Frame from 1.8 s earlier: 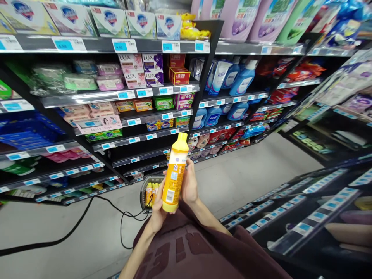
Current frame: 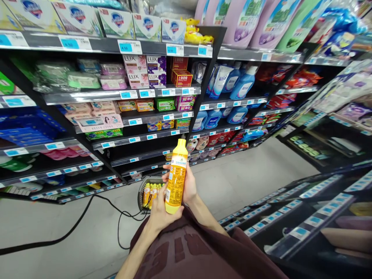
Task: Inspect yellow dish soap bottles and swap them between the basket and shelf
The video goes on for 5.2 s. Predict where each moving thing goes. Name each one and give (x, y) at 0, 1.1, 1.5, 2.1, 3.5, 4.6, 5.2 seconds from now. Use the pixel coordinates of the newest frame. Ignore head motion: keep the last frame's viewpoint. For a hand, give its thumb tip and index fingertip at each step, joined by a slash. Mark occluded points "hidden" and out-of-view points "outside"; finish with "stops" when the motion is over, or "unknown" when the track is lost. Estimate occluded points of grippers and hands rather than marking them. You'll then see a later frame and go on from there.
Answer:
left hand: (179, 205)/(167, 183) (177, 205)/(167, 183) (177, 204)/(167, 184) (175, 203)/(167, 184) (171, 194)/(168, 182) (160, 185)/(169, 188) (161, 185)/(169, 188)
right hand: (188, 161)/(166, 167) (188, 161)/(167, 167) (187, 161)/(169, 166) (186, 162)/(171, 165) (181, 168)/(181, 162) (175, 166)/(177, 167) (177, 165)/(178, 165)

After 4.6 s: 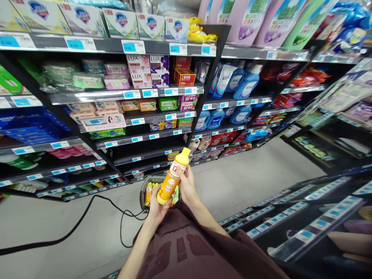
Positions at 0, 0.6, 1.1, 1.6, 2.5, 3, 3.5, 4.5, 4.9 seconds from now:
yellow dish soap bottle: (174, 176) (175, 176) (175, 176) (178, 174) (184, 180) (183, 181) (184, 181) (180, 178) (172, 182)
right hand: (178, 166)/(179, 167) (180, 165)/(180, 165) (180, 165)/(180, 165) (183, 165)/(184, 165) (200, 164)/(185, 166) (200, 163)/(184, 166) (199, 162)/(184, 166) (185, 167)/(177, 170) (164, 189)/(167, 177)

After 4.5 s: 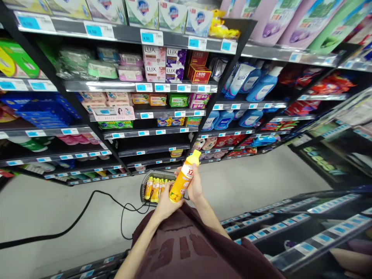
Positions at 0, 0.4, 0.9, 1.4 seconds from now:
yellow dish soap bottle: (185, 177) (177, 179) (174, 178) (177, 168)
left hand: (183, 200)/(177, 184) (169, 195)/(166, 183) (163, 193)/(165, 184) (166, 177)/(169, 176)
right hand: (192, 166)/(184, 168) (169, 186)/(172, 174) (171, 181)/(172, 173) (174, 167)/(175, 167)

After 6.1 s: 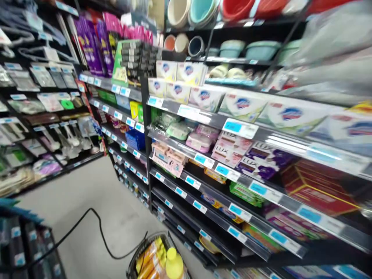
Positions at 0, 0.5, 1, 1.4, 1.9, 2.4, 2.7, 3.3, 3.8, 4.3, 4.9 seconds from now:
yellow dish soap bottle: hidden (163, 261) (144, 264) outside outside hidden hidden hidden hidden hidden hidden

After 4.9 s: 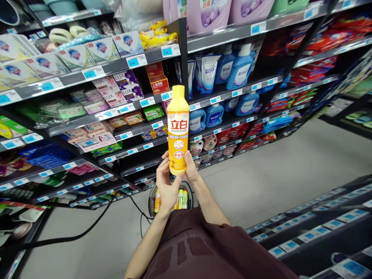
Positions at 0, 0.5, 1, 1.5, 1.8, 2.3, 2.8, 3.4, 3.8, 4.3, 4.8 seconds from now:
yellow dish soap bottle: (178, 131) (184, 134) (183, 135) (189, 133) (188, 133) (190, 139) (201, 152) (204, 159) (207, 160) stops
left hand: (182, 173)/(170, 163) (185, 174)/(174, 166) (186, 175)/(175, 168) (178, 172)/(176, 170) (187, 174)/(176, 162) (185, 177)/(176, 165) (184, 173)/(199, 178) (187, 175)/(201, 193) (198, 186)/(203, 197) (197, 184)/(199, 197) (197, 185)/(200, 198)
right hand: (186, 151)/(170, 150) (195, 144)/(169, 146) (195, 142)/(172, 150) (199, 140)/(177, 147) (198, 140)/(177, 151) (201, 140)/(173, 141) (207, 144)/(195, 136) (217, 137)/(203, 133) (224, 138)/(208, 136) stops

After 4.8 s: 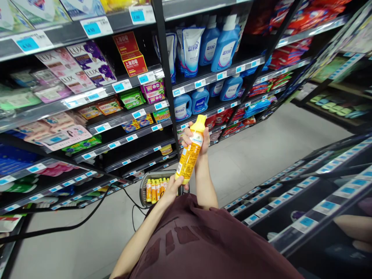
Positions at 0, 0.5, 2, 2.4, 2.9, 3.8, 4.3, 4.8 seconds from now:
left hand: (183, 176)/(186, 188) (183, 175)/(187, 174) (181, 172)/(187, 170) (183, 175)/(187, 171) (190, 178)/(187, 173) (181, 182)/(189, 179) (180, 182)/(198, 180) (185, 176)/(188, 174)
right hand: (205, 123)/(192, 122) (208, 130)/(196, 125) (207, 130)/(195, 124) (207, 130)/(194, 124) (203, 129)/(191, 125) (200, 123)/(182, 122) (201, 126)/(189, 127) (193, 125)/(186, 127)

